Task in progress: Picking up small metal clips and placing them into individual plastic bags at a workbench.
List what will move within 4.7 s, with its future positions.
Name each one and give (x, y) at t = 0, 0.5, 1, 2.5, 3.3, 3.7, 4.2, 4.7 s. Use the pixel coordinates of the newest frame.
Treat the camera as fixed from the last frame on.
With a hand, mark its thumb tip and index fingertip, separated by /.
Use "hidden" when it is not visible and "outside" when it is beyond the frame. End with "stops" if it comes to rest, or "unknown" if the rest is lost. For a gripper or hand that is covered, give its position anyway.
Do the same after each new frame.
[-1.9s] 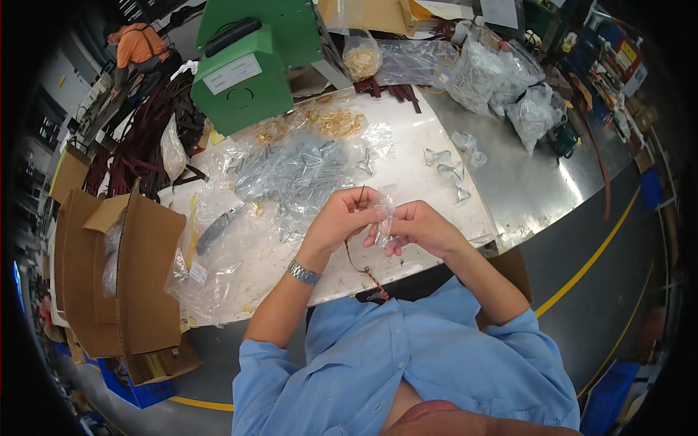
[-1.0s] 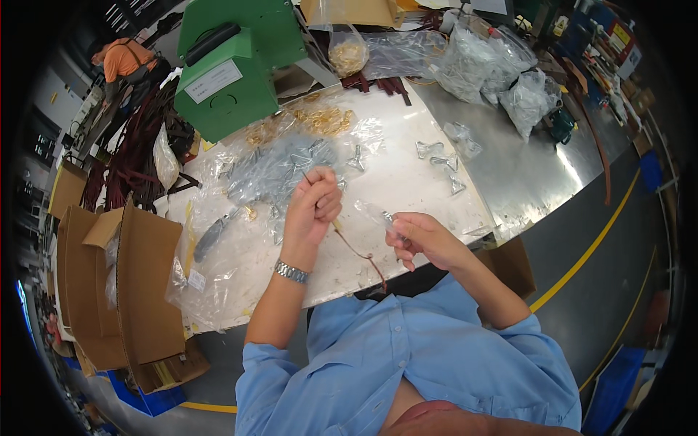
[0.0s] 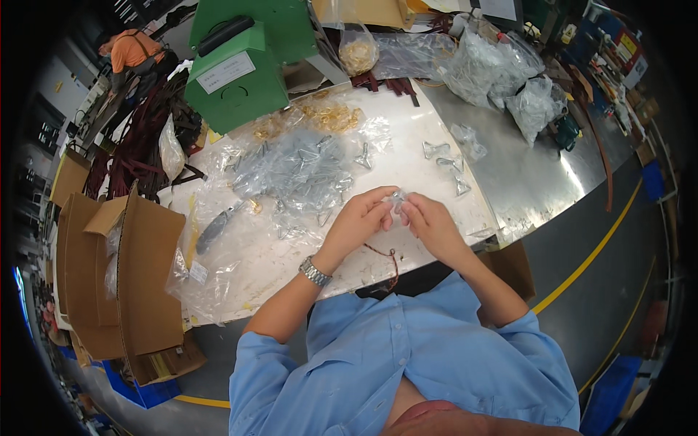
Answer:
thin metal tool with orange braided cord: (373, 250) (353, 237) (349, 241) (354, 243) (360, 252) (359, 247) (355, 248) (363, 249)
metal clip in clear plastic bag: (398, 204) (450, 157) (450, 157) hidden hidden hidden hidden hidden
silver metal clip: (364, 156) (364, 156) (394, 180) (383, 186) (384, 190) (385, 191) (388, 192) (391, 224)
small clear plastic bag: hidden (377, 138) (384, 183) (404, 180) (397, 191) (394, 191) (392, 188) (389, 215)
left hand: (386, 203)/(396, 189) (357, 179)/(366, 183) (359, 172)/(357, 164) (377, 191)/(383, 194) (374, 187)/(372, 186) (376, 191)/(378, 199) (376, 193)/(379, 200) (385, 210)/(386, 204)
right hand: (406, 204)/(406, 214) (370, 167)/(376, 151) (399, 178)/(403, 193) (416, 163)/(398, 172) (410, 175)/(391, 181) (405, 182)/(391, 181) (399, 183)/(386, 186) (393, 216)/(379, 221)

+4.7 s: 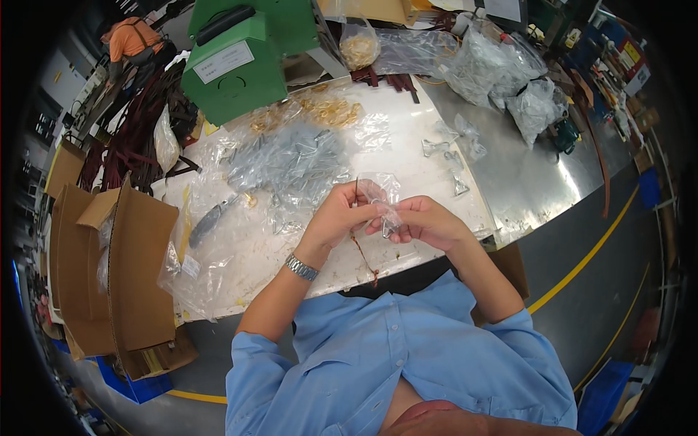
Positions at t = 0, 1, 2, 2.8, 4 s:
thin metal tool with orange braided cord: (359, 246) (357, 246) (360, 245) (347, 230) (342, 225)
silver metal clip: (388, 222) (404, 207) (391, 199) hidden hidden
small clear plastic bag: hidden hidden hidden (366, 140) (370, 191)
left hand: (382, 207)/(383, 202) (381, 207)/(399, 188) (380, 200)/(392, 188) (354, 168)/(364, 167) (350, 171)/(350, 174)
right hand: (390, 213)/(376, 219) (411, 208)/(407, 224) (399, 206)/(396, 195) (373, 162)/(367, 145) (373, 182)/(370, 187)

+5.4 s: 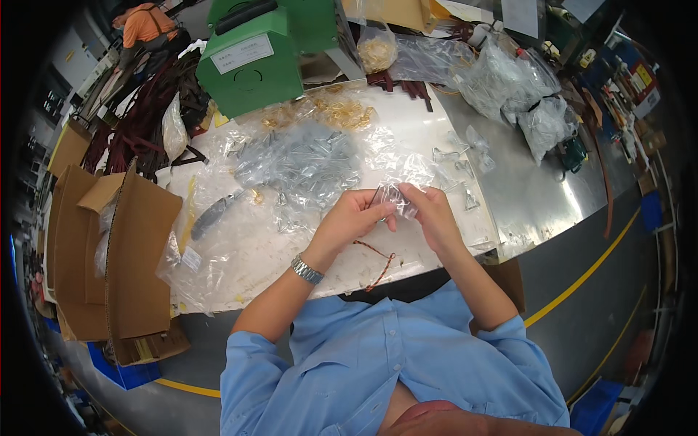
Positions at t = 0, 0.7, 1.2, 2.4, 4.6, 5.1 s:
thin metal tool with orange braided cord: (372, 247) (367, 238) (364, 246) (372, 248) (368, 260) (343, 238)
silver metal clip: (392, 198) (383, 190) (392, 202) (394, 203) (399, 213) (458, 173)
small clear plastic bag: (399, 198) (403, 196) (401, 198) (403, 194) (397, 210) (458, 171)
left hand: (393, 205)/(394, 213) (375, 188)/(383, 186) (382, 198)/(377, 197) (389, 207)/(390, 216) (385, 208)/(397, 200) (349, 174)/(359, 168)
right hand: (408, 184)/(393, 188) (419, 179)/(396, 184) (421, 183)/(395, 185) (401, 198)/(394, 184) (401, 215)/(395, 225) (460, 172)/(463, 159)

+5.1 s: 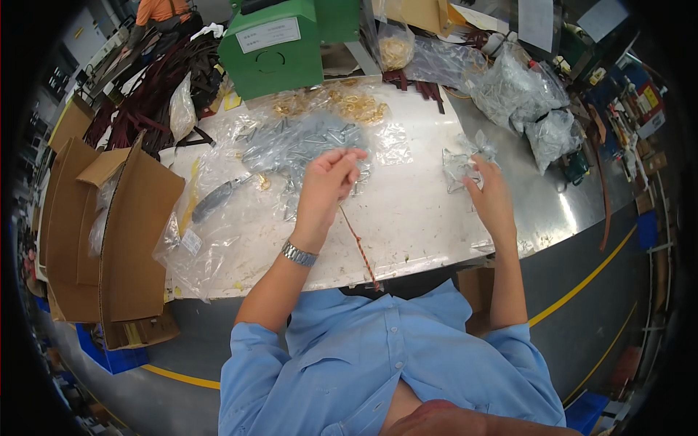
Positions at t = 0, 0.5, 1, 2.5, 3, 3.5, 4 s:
thin metal tool with orange braided cord: (351, 229) (332, 213) (339, 221) (348, 220) (368, 233) stops
silver metal clip: hidden hidden hidden (358, 149) (390, 173) (383, 173) (390, 176)
small clear plastic bag: hidden hidden (388, 185) hidden (393, 166) (419, 168) (414, 181)
left hand: (362, 165)/(372, 161) (313, 140)/(324, 137) (336, 144)/(346, 142) (364, 162)/(360, 160) (391, 184)/(397, 182) (382, 176)/(387, 178) (383, 174)/(391, 175)
right hand: (469, 173)/(473, 161) (360, 166)/(359, 160) (401, 164)/(398, 169) (393, 156)/(392, 136) (413, 154)/(386, 157) (437, 157)/(415, 153) (432, 168)/(409, 170)

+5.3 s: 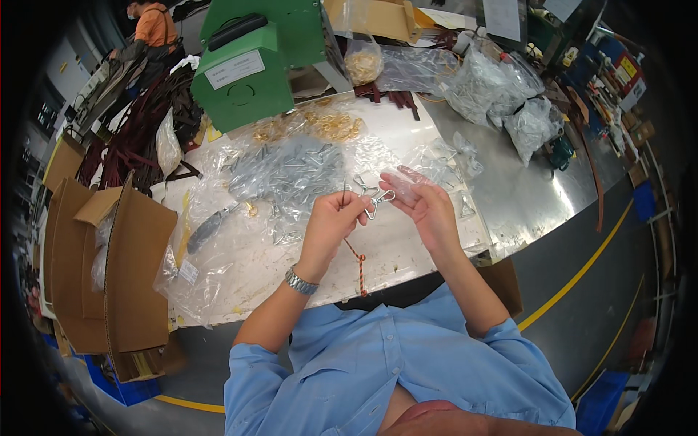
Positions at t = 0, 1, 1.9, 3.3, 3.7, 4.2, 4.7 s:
thin metal tool with orange braided cord: (352, 249) (350, 247) (357, 251) (362, 241) (362, 262) (370, 269) (347, 245)
silver metal clip: (377, 202) (374, 203) (380, 207) (386, 235) (400, 229) (394, 229) (441, 175)
small clear plastic bag: (407, 185) (400, 199) (390, 200) (377, 229) (390, 229) (394, 229) (441, 172)
left hand: (367, 198)/(369, 210) (363, 195)/(364, 210) (369, 203)/(372, 215) (361, 214)/(368, 211) (380, 232)/(402, 213) (387, 223)/(395, 206) (352, 189)/(364, 185)
right hand: (416, 184)/(399, 170) (409, 192)/(392, 179) (384, 204)/(373, 195) (396, 233)/(391, 255) (408, 231)/(406, 248) (401, 229)/(395, 238) (440, 188)/(441, 169)

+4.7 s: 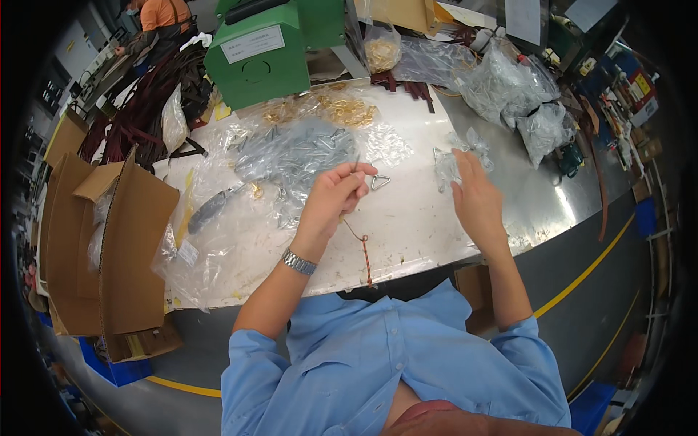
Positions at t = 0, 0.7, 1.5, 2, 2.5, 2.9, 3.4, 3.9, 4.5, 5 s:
thin metal tool with orange braided cord: (356, 233) (345, 231) (346, 223) (337, 221) (340, 227) (343, 230) (367, 240) (363, 239) (364, 237) (354, 231)
silver metal clip: (376, 181) (386, 166) (336, 152) (351, 158) (366, 177) (368, 176) (397, 209) (388, 198) (398, 195) (412, 190)
small clear plastic bag: hidden hidden (389, 146) (385, 160) (391, 207) (396, 204) (413, 187) (406, 194) stops
left hand: (365, 176)/(377, 173) (361, 169)/(366, 180) (338, 150)/(350, 158) (353, 158)/(359, 160) (369, 184)/(363, 189) (373, 182)/(370, 188) (396, 217)/(390, 224) (388, 205)/(384, 210) (385, 196)/(385, 199) (377, 185)/(381, 185)
right hand: (453, 182)/(455, 164) (398, 166)/(399, 171) (384, 145)/(385, 138) (385, 145)/(383, 153) (385, 204)/(382, 208) (397, 195)/(392, 204) (421, 175)/(407, 185) (412, 187)/(401, 187) (406, 191)/(395, 185) (414, 190)/(398, 190)

